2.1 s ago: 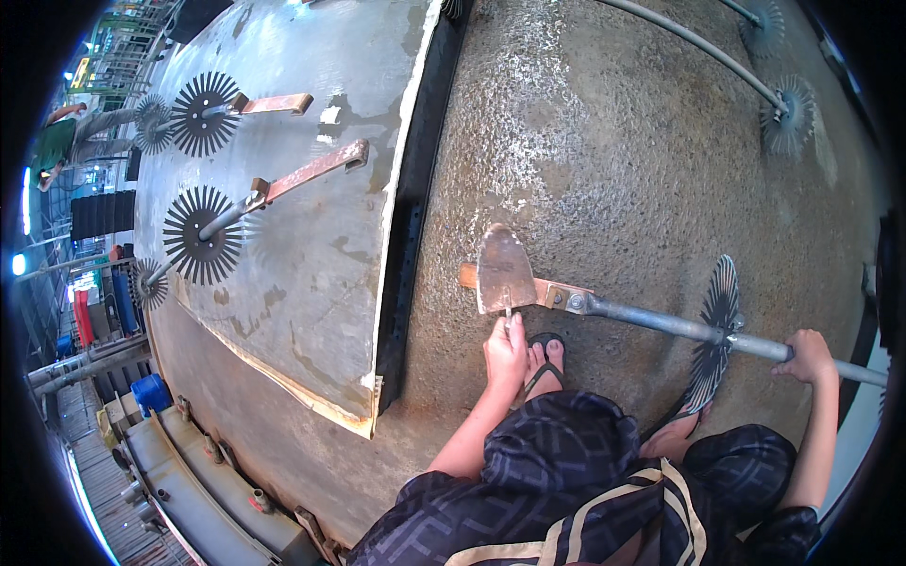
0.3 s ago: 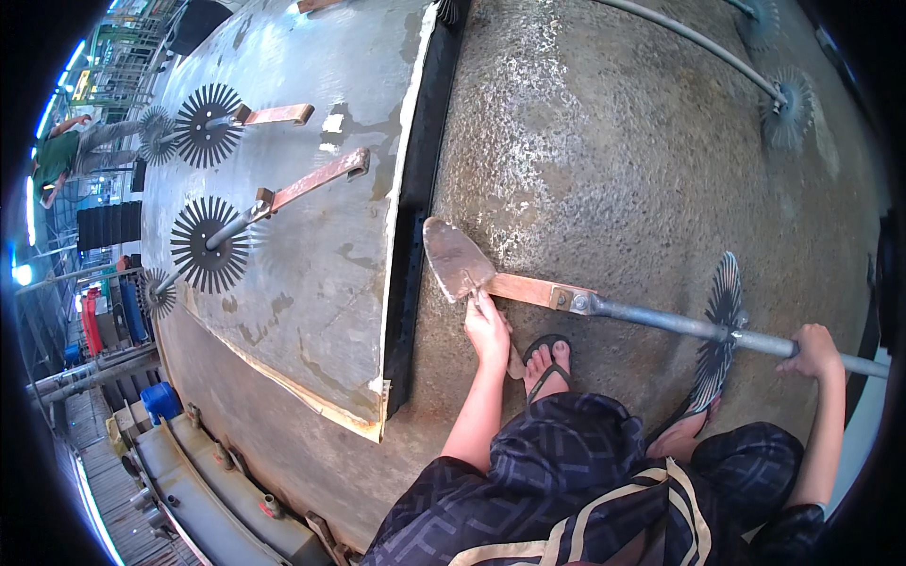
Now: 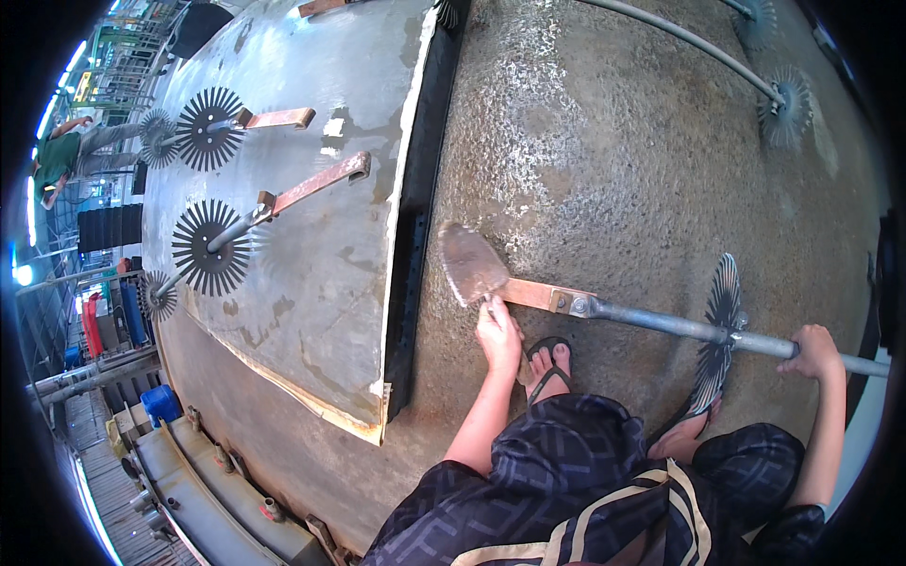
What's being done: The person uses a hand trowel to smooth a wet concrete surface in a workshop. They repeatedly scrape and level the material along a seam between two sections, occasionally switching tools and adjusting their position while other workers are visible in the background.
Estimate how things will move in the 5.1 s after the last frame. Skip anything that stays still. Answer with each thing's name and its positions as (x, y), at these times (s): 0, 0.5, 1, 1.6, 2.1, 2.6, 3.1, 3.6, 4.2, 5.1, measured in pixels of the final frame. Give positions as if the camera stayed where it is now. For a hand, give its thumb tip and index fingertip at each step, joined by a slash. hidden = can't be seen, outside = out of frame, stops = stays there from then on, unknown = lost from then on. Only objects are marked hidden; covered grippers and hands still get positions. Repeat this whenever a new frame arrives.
wooden-handled trowel: (480, 280) (447, 284) (456, 279) (456, 273) (453, 275) (444, 285) (442, 288) (428, 284) (445, 287) (432, 297)
left hand: (495, 296)/(504, 312) (463, 297)/(475, 313) (467, 295)/(470, 307) (468, 286)/(479, 303) (468, 288)/(479, 303) (458, 301)/(464, 314) (456, 305)/(463, 318) (445, 299)/(442, 309) (461, 309)/(446, 319) (446, 320)/(436, 330)

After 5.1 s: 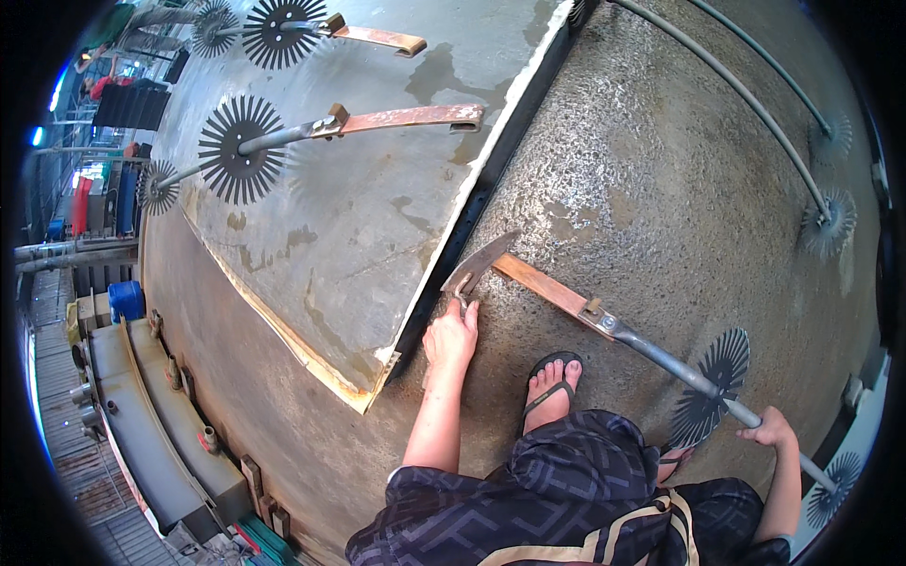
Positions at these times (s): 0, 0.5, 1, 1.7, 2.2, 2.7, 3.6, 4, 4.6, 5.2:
wooden-handled trowel: (466, 276) (464, 268) (477, 267) (487, 266) (480, 260) (485, 268) (483, 259) (477, 258) stops
left hand: (474, 304)/(457, 311) (472, 294)/(456, 299) (478, 300)/(462, 303) (490, 294)/(473, 300) (487, 287)/(470, 291) (496, 298)/(478, 298) (493, 282)/(482, 289) stops
right hand: (742, 438)/(758, 435) (750, 437)/(762, 433) (751, 436)/(763, 434) (771, 414)/(776, 409) (769, 418)/(774, 415) (770, 416)/(776, 413) (767, 419)/(772, 414) (766, 420)/(771, 414) stops

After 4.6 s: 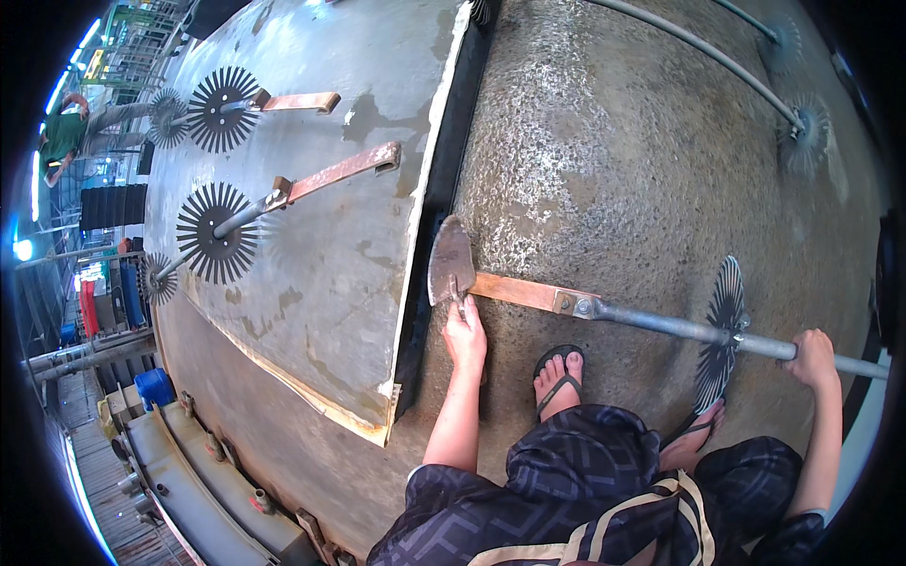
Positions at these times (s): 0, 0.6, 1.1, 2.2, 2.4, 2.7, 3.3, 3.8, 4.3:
wooden-handled trowel: (452, 276) (450, 278) (455, 278) (456, 275) (464, 275) (452, 314) (538, 321) stops
metal rod with finned discs and wide copper hook: (722, 337) (720, 338) (719, 340) (719, 339) (718, 335) (722, 325) (776, 282) (846, 327) outside
left hand: (471, 299)/(468, 311) (468, 298)/(466, 309) (469, 299)/(466, 308) (468, 296)/(467, 305) (474, 300)/(472, 309) (467, 330)/(465, 341) (559, 264)/(542, 217) (610, 286)/(597, 258) (580, 238)/(558, 227)
right hand: (790, 365)/(794, 355) (785, 367)/(792, 360) (783, 369)/(791, 362) (783, 371)/(793, 362) (782, 368)/(793, 357) (795, 360)/(797, 353) (834, 335)/(839, 336) unknown

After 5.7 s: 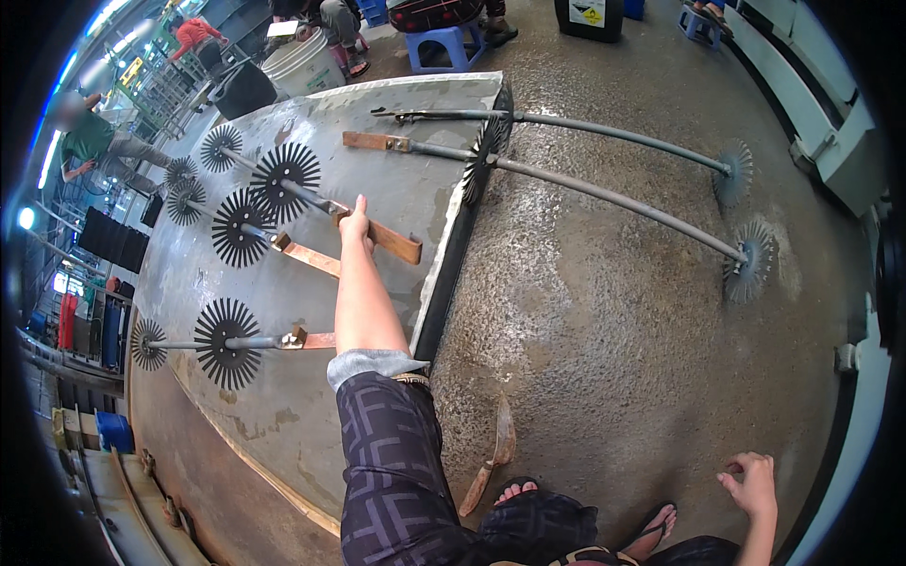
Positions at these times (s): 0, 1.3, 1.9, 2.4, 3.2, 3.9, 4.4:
metal rod with finned discs and wide copper hook: (286, 183) (311, 158) stops
metal rod with finned discs and narrow copper hook: (228, 342) (228, 342) (234, 399) (261, 435) (579, 408) (666, 469) (683, 428)
left hand: (359, 193)/(358, 210) (266, 316)/(280, 327) (258, 374)/(260, 381) (306, 429)/(305, 440) (542, 428)/(535, 417) (599, 460)/(607, 444) (476, 433)/(457, 421)
right hand: (721, 482)/(732, 470) (714, 485)/(725, 463) (707, 485)/(719, 467) (700, 487)/(709, 465) (748, 428)/(772, 413) (737, 455)/(742, 449) (735, 455)/(739, 447)

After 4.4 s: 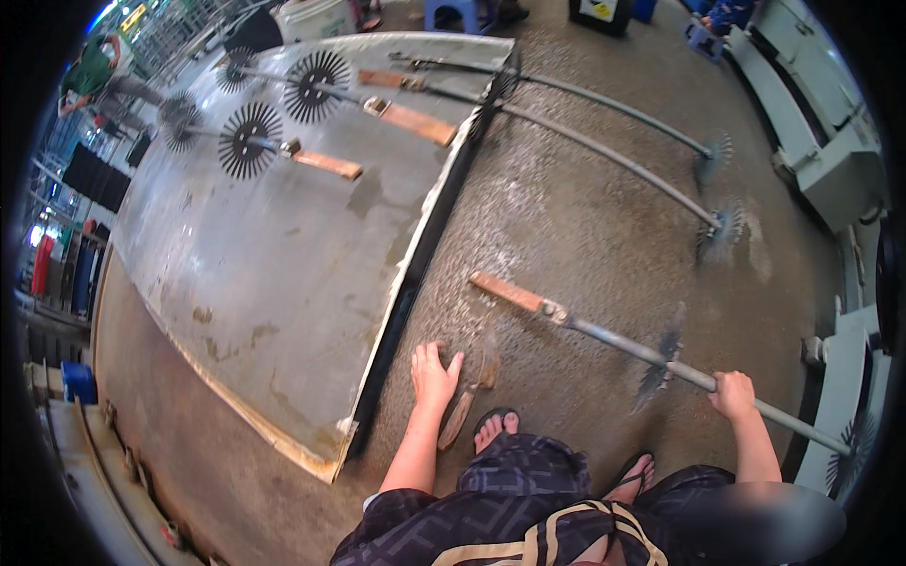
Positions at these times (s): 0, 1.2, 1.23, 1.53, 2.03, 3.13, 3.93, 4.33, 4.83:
wooden-handled trowel: (483, 375) (501, 309) (493, 304) (454, 289) stops
metal rod with finned discs and narrow copper hook: (662, 362) (672, 387) (671, 387) (671, 381) stops
left hand: (460, 358)/(440, 345) (486, 323)/(472, 320) (478, 322)/(465, 318) (451, 308)/(440, 307) (452, 305)/(441, 309) stops
right hand: (713, 395)/(716, 388) (710, 412)/(717, 407) (708, 412)/(717, 406) (698, 407)/(720, 403) (699, 407)/(722, 406) stops

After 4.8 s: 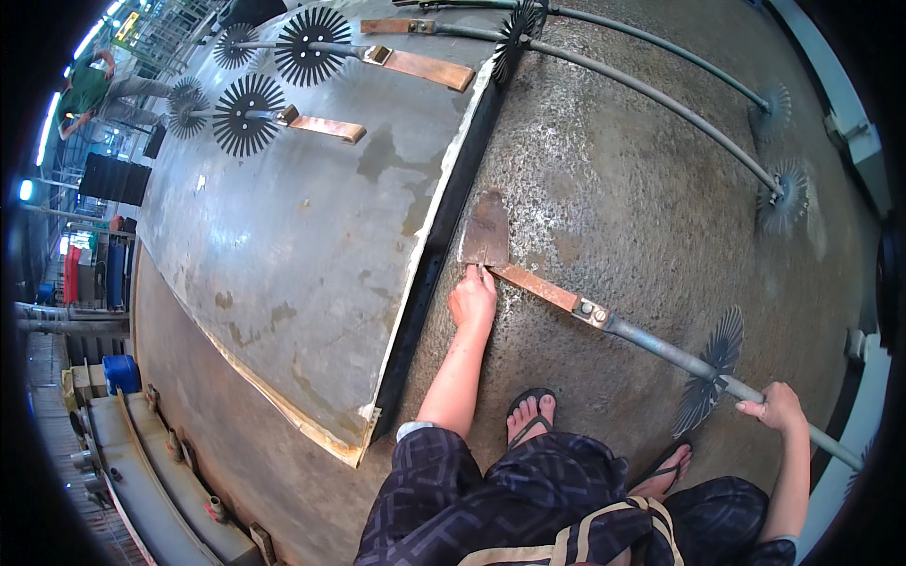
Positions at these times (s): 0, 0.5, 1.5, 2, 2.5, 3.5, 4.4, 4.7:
wooden-handled trowel: (484, 249) (484, 250) (478, 246) (478, 243) (486, 247) (489, 248) (518, 278) (513, 265)
left hand: (484, 269)/(475, 272) (484, 269)/(475, 274) (483, 268)/(474, 273) (484, 268)/(475, 271) (485, 269)/(476, 274) (493, 270)/(483, 274) (524, 309)/(520, 301) (524, 297)/(519, 298)
right hand: (738, 411)/(766, 410) (741, 408)/(766, 408) (742, 409)/(769, 408) (740, 409)/(769, 408) (741, 412)/(769, 410) (743, 412)/(765, 403) (760, 415)/(768, 408) (748, 415)/(762, 404)

